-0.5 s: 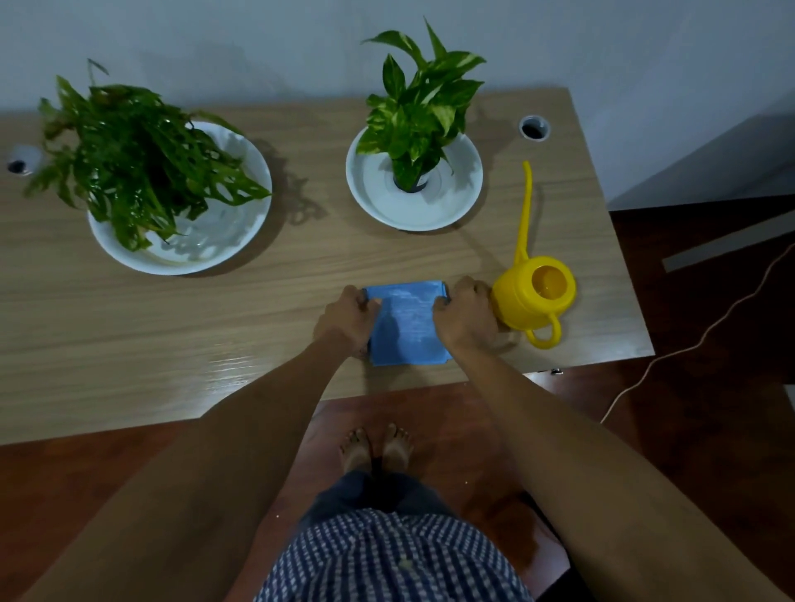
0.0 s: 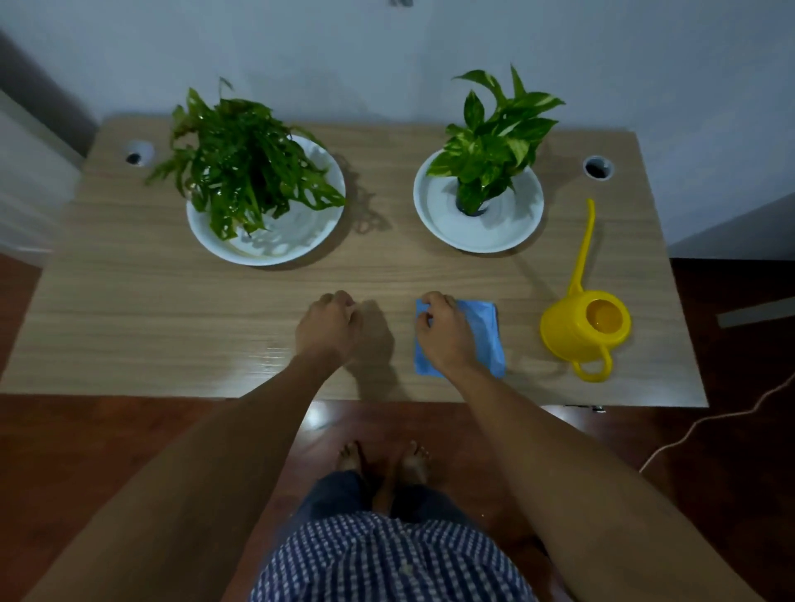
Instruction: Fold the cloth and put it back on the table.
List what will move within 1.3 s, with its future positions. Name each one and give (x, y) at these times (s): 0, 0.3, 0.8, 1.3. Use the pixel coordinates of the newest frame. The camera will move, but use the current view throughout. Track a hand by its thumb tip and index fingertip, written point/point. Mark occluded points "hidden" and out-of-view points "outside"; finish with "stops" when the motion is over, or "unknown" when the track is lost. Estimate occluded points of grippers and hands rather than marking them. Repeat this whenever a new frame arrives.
left hand: (356, 313)/(351, 308) (322, 325)/(310, 294) (330, 338)/(313, 307) (331, 338)/(313, 305)
right hand: (424, 316)/(422, 304) (385, 327)/(391, 302) (366, 337)/(389, 308) (365, 336)/(389, 307)

